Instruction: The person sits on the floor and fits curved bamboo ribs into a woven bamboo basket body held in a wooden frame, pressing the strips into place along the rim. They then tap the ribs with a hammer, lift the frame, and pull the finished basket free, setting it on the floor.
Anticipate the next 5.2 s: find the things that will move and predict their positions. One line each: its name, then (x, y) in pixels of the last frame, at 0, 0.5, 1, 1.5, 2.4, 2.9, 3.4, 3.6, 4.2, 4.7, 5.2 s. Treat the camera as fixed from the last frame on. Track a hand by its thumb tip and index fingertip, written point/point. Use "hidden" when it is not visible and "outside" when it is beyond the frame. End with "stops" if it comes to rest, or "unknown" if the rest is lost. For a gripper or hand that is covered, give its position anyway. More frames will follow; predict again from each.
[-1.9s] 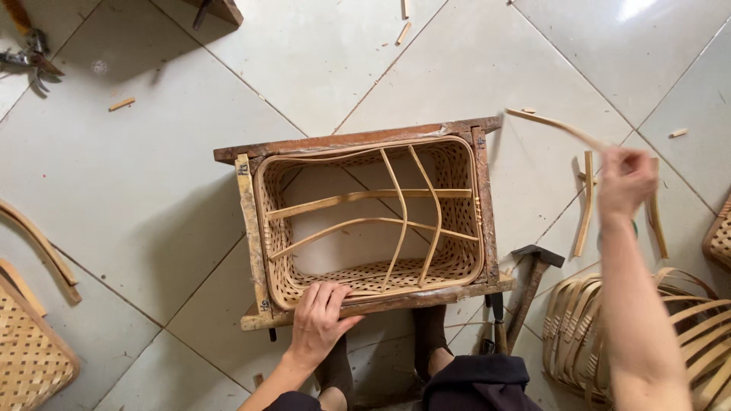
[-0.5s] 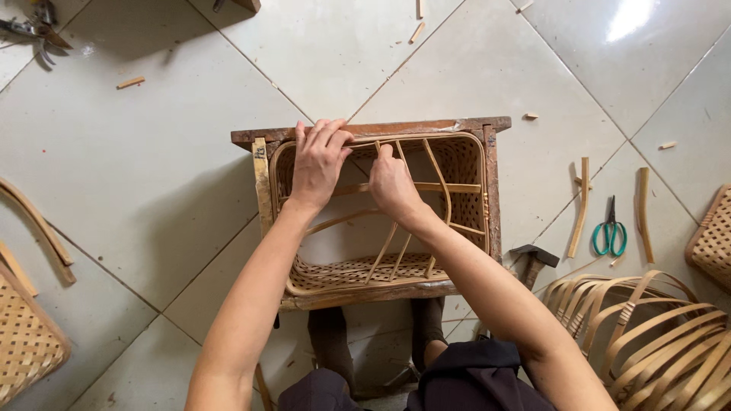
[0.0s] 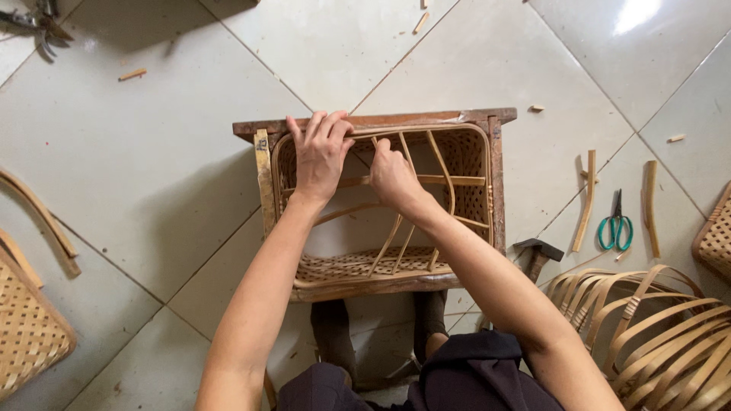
wooden frame with woven basket body: (379, 205) (380, 206) (379, 206) (365, 232) (383, 211) (386, 212) (386, 211) (386, 212) (376, 226) (383, 207) (384, 205)
curved bamboo rib: (588, 201) (588, 201) (588, 201) (601, 192) (370, 221) (370, 223) (373, 223) (372, 224) (367, 214) stops
wooden-handled hammer: (536, 263) (536, 263) (536, 263) (536, 263) (536, 263) (536, 263) (536, 263) (536, 263) (536, 263) (580, 259) (349, 159)
left hand: (350, 141)/(349, 131) (340, 142)/(336, 133) (321, 144)/(320, 136) (301, 165)/(296, 157) (326, 153)/(321, 146) (328, 153)/(322, 147) (325, 152)/(320, 147) (324, 153)/(319, 147) (298, 173)/(305, 155) (275, 163)/(288, 143) (281, 160)/(299, 141)
right hand: (375, 158)/(381, 152) (365, 151)/(376, 136) (341, 135)/(342, 106) (570, 192)/(590, 186) (364, 135)/(359, 145) (344, 150)/(351, 154) (342, 162)/(351, 162) (342, 165)/(350, 162) (540, 251)/(558, 240) (550, 253)/(553, 250) (381, 189)/(376, 152)

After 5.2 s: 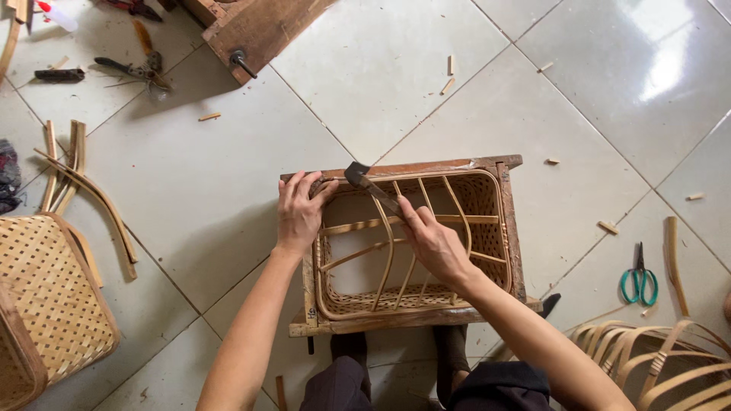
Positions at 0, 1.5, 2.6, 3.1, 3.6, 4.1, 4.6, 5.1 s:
wooden frame with woven basket body: (408, 245) (404, 249) (397, 251) (402, 252) (401, 254) (393, 247) (406, 245) (414, 238)
wooden-handled hammer: (383, 196) (429, 194) (480, 198) (528, 209) (545, 274) (494, 353) (455, 338) (413, 331)
left hand: (319, 198)/(337, 182) (336, 191)/(349, 185) (352, 193)/(366, 186) (352, 195)/(366, 186) (348, 201)/(359, 189) (315, 304)/(300, 269) (323, 299)/(305, 265) (327, 295)/(309, 260)
right hand: (407, 229)/(404, 195) (446, 235)/(447, 200) (481, 237)/(488, 204) (525, 249)/(539, 220) (543, 317)/(557, 289) (522, 380)/(515, 349) (497, 365)/(480, 334) (459, 350)/(434, 321)

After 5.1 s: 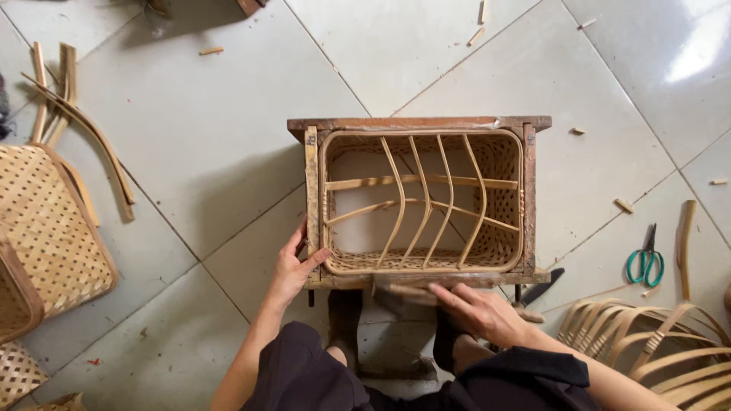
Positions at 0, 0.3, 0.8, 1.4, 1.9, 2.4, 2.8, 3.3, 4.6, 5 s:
wooden frame with woven basket body: (420, 202) (422, 201) (424, 200) (423, 200) (416, 210) (408, 221) (408, 221) (403, 225) stops
curved bamboo rib: (427, 201) (427, 201) (427, 201) (427, 201) (427, 201) (427, 201) (427, 201) (421, 217) (419, 195) (419, 195)
curved bamboo rib: (402, 200) (402, 200) (402, 200) (402, 200) (402, 200) (402, 200) (402, 200) (393, 218) (399, 196) (399, 196)
wooden-handled hammer: (413, 293) (386, 288) (351, 266) (351, 152) (535, 137) (596, 160) (576, 191) (568, 198) (571, 210) (647, 259)
left hand: (328, 252)/(310, 216) (306, 233)/(309, 215) (281, 228)/(313, 215) (328, 242)/(311, 216) (359, 162)/(374, 142) (333, 149)/(343, 139) (284, 212)/(283, 188) (295, 224)/(289, 194) (298, 200)/(287, 185) (314, 203)/(293, 184)
right hand: (457, 316)/(435, 286) (434, 305)/(407, 278) (397, 282)/(372, 255) (385, 186)/(379, 154) (530, 182)/(547, 149) (572, 202)/(591, 182) (564, 216)/(583, 198) (501, 216)/(507, 199) (562, 204)/(585, 196) (684, 207)/(671, 235)

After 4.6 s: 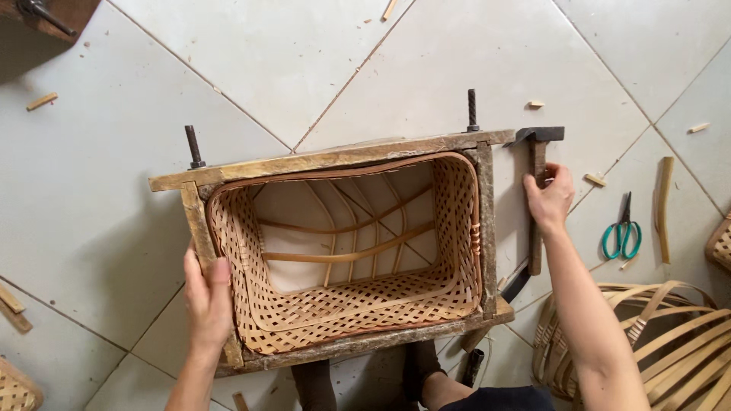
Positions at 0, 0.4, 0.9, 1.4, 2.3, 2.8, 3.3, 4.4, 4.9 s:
wooden frame with woven basket body: (343, 251) (345, 252) (344, 251) (349, 249) (355, 242) stops
wooden-handled hammer: (537, 177) (623, 263) (479, 299) (443, 335) (361, 314) (401, 303) (562, 192) (513, 210) (513, 210)
left hand: (210, 260)/(195, 237) (230, 259)/(202, 236) (232, 260)/(201, 234) (233, 257)/(203, 233) (237, 252)/(206, 228) (246, 255)/(202, 227) (398, 294)/(394, 291) (394, 266)/(397, 269) (393, 256)/(394, 283)
right hand: (527, 172)/(551, 159) (666, 207)/(651, 236) (466, 303)/(466, 310) (405, 332)/(416, 335) (341, 327)/(356, 330) (382, 329)/(392, 326) (553, 163)/(562, 164) (404, 294)/(407, 291) (406, 291)/(393, 281)

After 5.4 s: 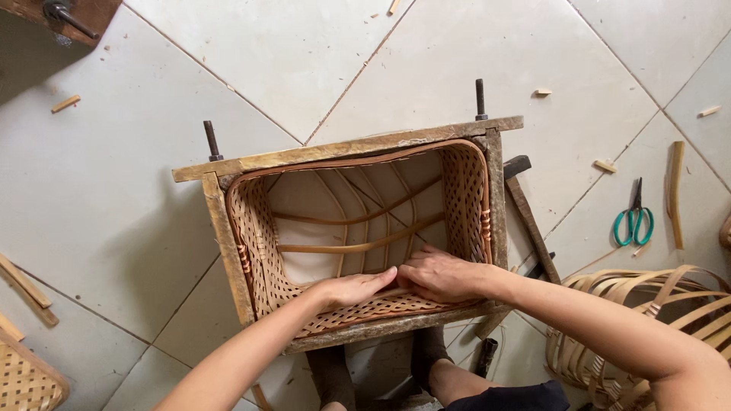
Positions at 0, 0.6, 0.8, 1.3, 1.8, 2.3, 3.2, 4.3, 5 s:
wooden frame with woven basket body: (356, 237) (358, 238) (359, 234) (349, 234) (353, 218) (361, 219) (355, 226) (371, 202) (302, 207)
curved bamboo rib: (367, 219) (366, 218) (365, 214) (347, 150) (361, 217) (361, 218) (361, 218) (361, 218) (324, 179)
curved bamboo rib: (345, 223) (345, 222) (343, 219) (306, 152) (330, 221) (331, 225) (331, 225) (331, 225) (296, 184)
left hand: (394, 270)/(393, 280) (229, 261)/(224, 237) (235, 265)/(234, 256) (180, 243)/(171, 239) (231, 240)/(223, 225) (231, 191)/(213, 167) (307, 196)/(307, 160) (309, 265)/(284, 239) (220, 238)/(178, 213)
right hand: (411, 290)/(407, 279) (480, 210)/(479, 191) (484, 212)/(484, 194) (530, 205)/(534, 167) (471, 200)/(476, 172) (480, 203)/(476, 178) (480, 215)/(477, 188) (485, 191)/(477, 178) (458, 170)/(451, 159)

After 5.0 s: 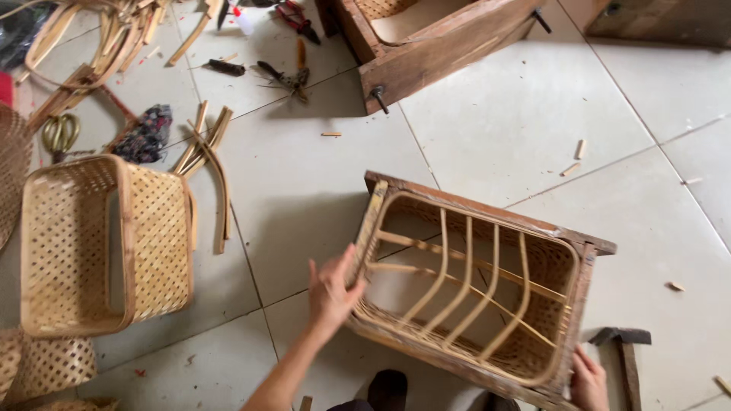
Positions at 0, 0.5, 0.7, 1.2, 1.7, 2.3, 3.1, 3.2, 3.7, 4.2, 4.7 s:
wooden frame with woven basket body: (468, 291) (381, 271) stops
curved bamboo rib: (467, 280) (346, 208) stops
curved bamboo rib: (444, 272) (329, 196) stops
rimmed woven bamboo basket: (108, 245) (108, 245) (113, 233) (98, 221) (273, 174) (598, 372) (571, 390) (582, 400) (580, 395) (583, 392) (574, 388)
left hand: (362, 279)/(350, 246) (155, 257)/(103, 253) (163, 276)/(142, 281) (133, 297)/(124, 304) (178, 332)/(176, 313) (490, 331)/(490, 304) (524, 357)/(549, 339) (525, 360)/(548, 343) (571, 387)/(585, 369) (569, 383)/(581, 365) (567, 345)/(582, 324)
right hand: (570, 338)/(563, 325) (456, 327)/(445, 312) (476, 339)/(470, 329) (478, 326)/(473, 317) (571, 332)/(573, 305) outside outside outside (608, 409)/(626, 396) (606, 405)/(625, 392) outside

